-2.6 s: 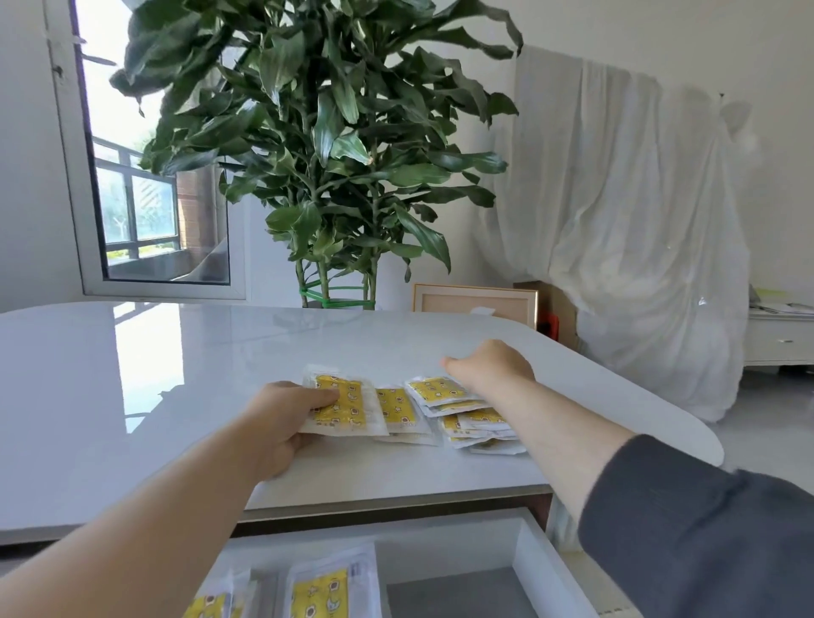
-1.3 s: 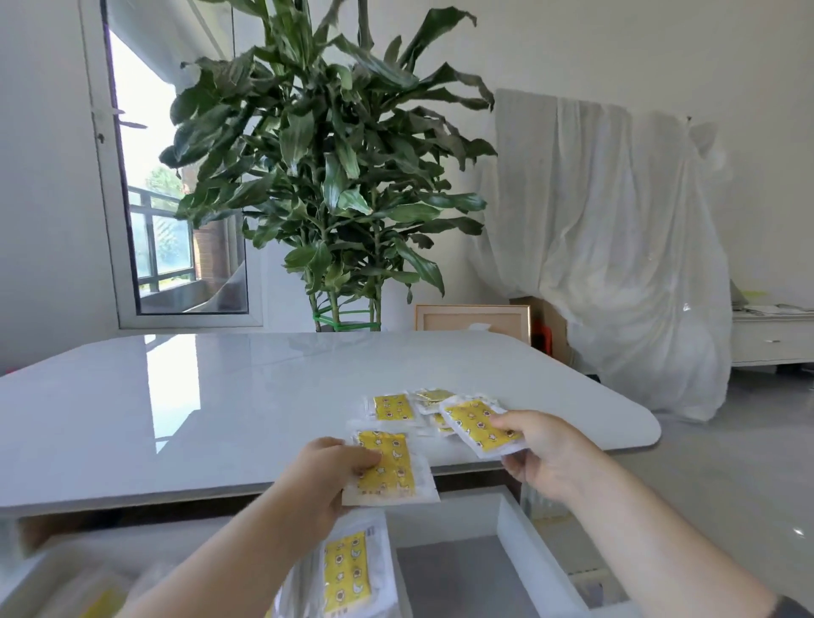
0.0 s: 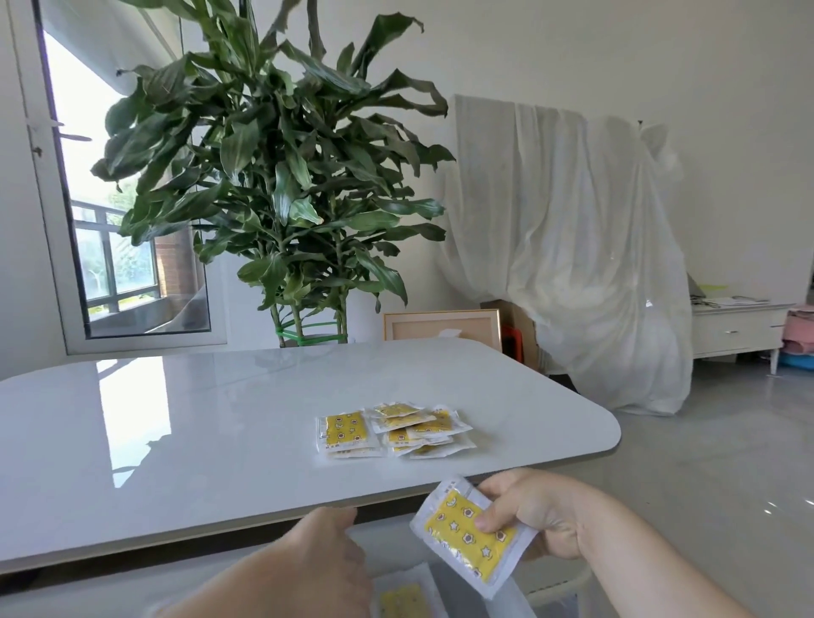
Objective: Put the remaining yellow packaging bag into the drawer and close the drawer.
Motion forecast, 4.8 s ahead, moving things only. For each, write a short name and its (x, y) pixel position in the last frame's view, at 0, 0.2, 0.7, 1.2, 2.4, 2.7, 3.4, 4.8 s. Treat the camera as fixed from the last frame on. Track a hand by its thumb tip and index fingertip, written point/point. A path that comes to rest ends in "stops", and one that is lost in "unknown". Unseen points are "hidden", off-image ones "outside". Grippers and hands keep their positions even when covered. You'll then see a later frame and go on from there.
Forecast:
yellow packet with white border: (469, 535) (458, 571) (416, 610) (399, 609) (392, 589) stops
yellow packet with white border: (345, 429) (345, 429) (345, 429) (345, 429) (324, 434) (318, 429) (310, 422) hidden
yellow packet with white border: (396, 412) (396, 412) (396, 412) (396, 412) (396, 412) (388, 408) (421, 380) (402, 484)
left hand: (364, 531)/(378, 595) (336, 510)/(353, 566) (316, 580)/(319, 520) (311, 560)/(321, 526) (315, 429)/(307, 425) (302, 419)/(301, 415) (297, 417)/(283, 410) unknown
right hand: (481, 535)/(464, 521) (475, 572)/(466, 560) (421, 599)/(435, 583) (412, 589)/(442, 587) (410, 379)/(417, 383) (377, 413)/(405, 411) (419, 379)/(422, 379) (403, 490)/(385, 473)

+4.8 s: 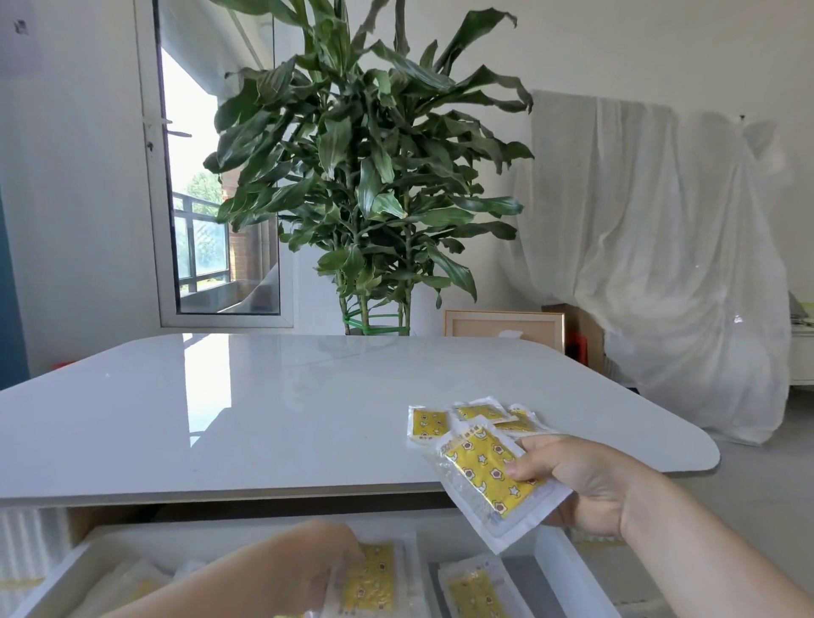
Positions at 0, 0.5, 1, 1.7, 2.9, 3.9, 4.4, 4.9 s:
yellow packet with white border: (491, 475) (520, 570) (501, 587) (481, 574) (481, 574) (481, 574) hidden hidden
yellow packet with white border: (430, 423) (430, 423) (430, 423) (430, 423) (425, 405) (410, 549) (454, 569) (498, 589)
yellow packet with white border: (481, 412) (481, 412) (481, 412) (481, 412) (487, 407) (521, 458) (557, 467) (558, 483)
right hand: (500, 480)/(480, 462) (545, 563)/(538, 553) (530, 580)/(524, 572) (506, 457)/(493, 454) (489, 403)/(505, 392) (521, 456)/(510, 444) (559, 462)/(550, 452) (563, 479)/(549, 465)

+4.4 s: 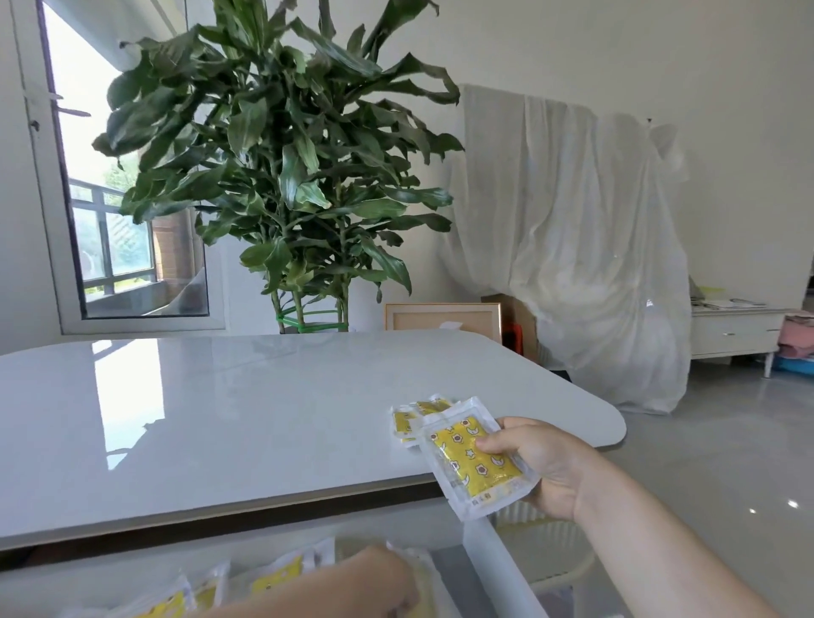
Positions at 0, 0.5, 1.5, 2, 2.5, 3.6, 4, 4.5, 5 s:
yellow packet with white border: (371, 576) (417, 589) hidden hidden hidden hidden hidden hidden hidden
yellow packet with white border: (473, 457) (473, 474) (433, 589) (430, 595) (454, 590) stops
yellow packet with white border: (406, 422) (406, 422) (406, 422) (406, 422) (406, 422) (428, 425) (436, 428) (421, 426) (410, 430)
yellow packet with white border: (434, 406) (434, 406) (434, 406) (434, 406) (434, 406) (430, 407) (440, 410) (456, 413) (461, 414)
right hand: (475, 453)/(466, 444) (480, 469)/(467, 457) (432, 585)/(443, 564) (422, 566)/(444, 549) (469, 427)/(463, 436) (434, 412)/(457, 414) (462, 420)/(468, 418) (496, 416)/(482, 411) (465, 418)/(473, 410)

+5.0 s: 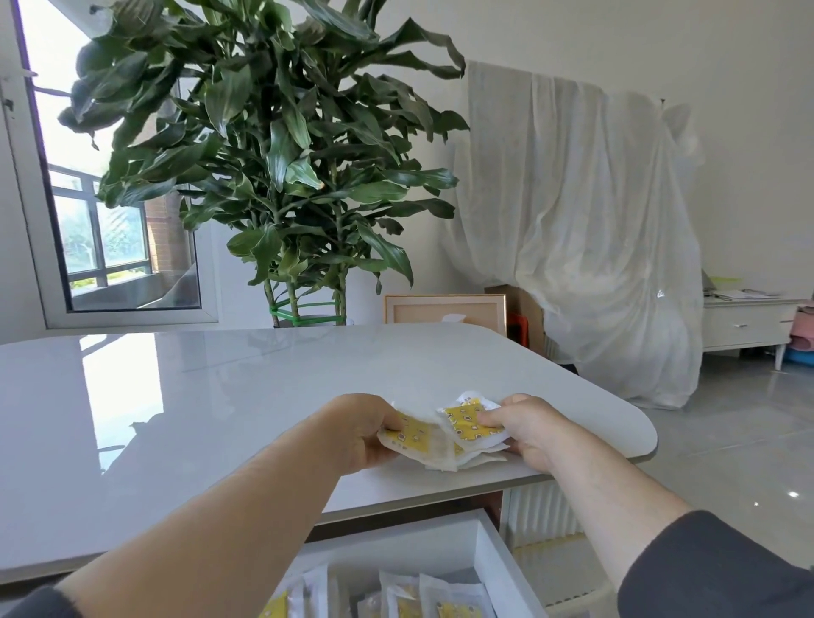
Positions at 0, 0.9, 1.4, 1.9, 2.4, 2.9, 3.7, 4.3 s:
yellow packet with white border: (413, 438) (332, 596) (382, 614) outside outside stops
yellow packet with white border: (472, 420) (451, 445) (469, 477) (476, 494) (459, 606) outside outside outside
left hand: (394, 433)/(398, 426) outside/(309, 584) unknown
right hand: (475, 424)/(485, 414) (460, 440)/(463, 427) (483, 475)/(482, 461) (490, 492)/(480, 468) (483, 605)/(468, 586) outside/(453, 614) (492, 463)/(489, 474) (460, 428)/(488, 430)

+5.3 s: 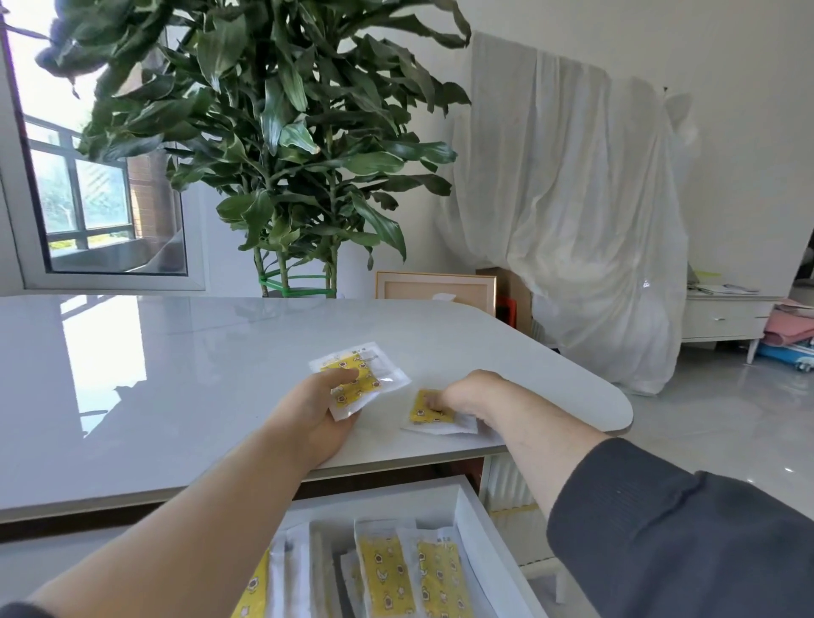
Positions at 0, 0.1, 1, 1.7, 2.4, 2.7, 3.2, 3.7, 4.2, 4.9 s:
yellow packet with white border: (355, 378) (357, 377) (294, 512) (385, 571) (359, 580) (359, 580) (359, 580) (359, 580) hidden hidden
yellow packet with white border: (436, 410) (449, 410) (452, 442) (466, 524) (475, 545) (436, 564) (388, 570) (382, 578) (340, 605) (340, 605)
left hand: (361, 378)/(364, 368) (364, 384)/(367, 370) (285, 533)/(300, 514) (367, 577)/(386, 573) (374, 516)/(360, 519) (285, 531)/(299, 473) (207, 517)/(254, 502) (231, 541)/(256, 448) (179, 579)/(237, 459) outside
right hand: (427, 396)/(457, 400) (438, 399)/(467, 397) (448, 430)/(435, 424) (468, 513)/(449, 502) (481, 535)/(464, 517) (443, 551)/(431, 536) (401, 565)/(401, 552) (400, 567)/(400, 540) (368, 536)/(358, 487) outside/(338, 531)

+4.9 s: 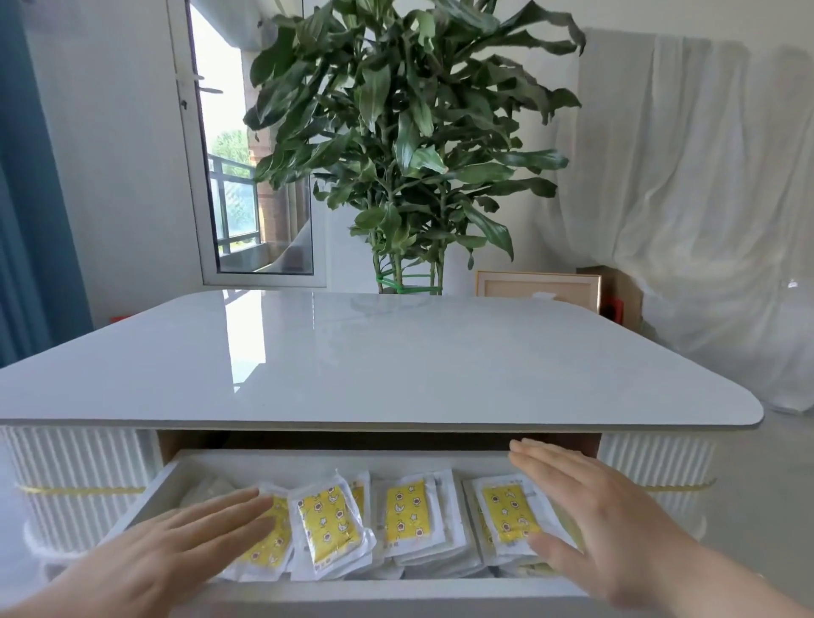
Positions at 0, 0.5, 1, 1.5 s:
white drawer: (375, 548) (372, 556) (374, 530) (382, 494)
left hand: (242, 570)/(285, 506) (236, 599)/(256, 566) (256, 541)/(265, 494) (272, 472)/(273, 420)
right hand: (517, 536)/(501, 458) (509, 599)/(518, 545) (495, 538)/(518, 522) (483, 460)/(501, 403)

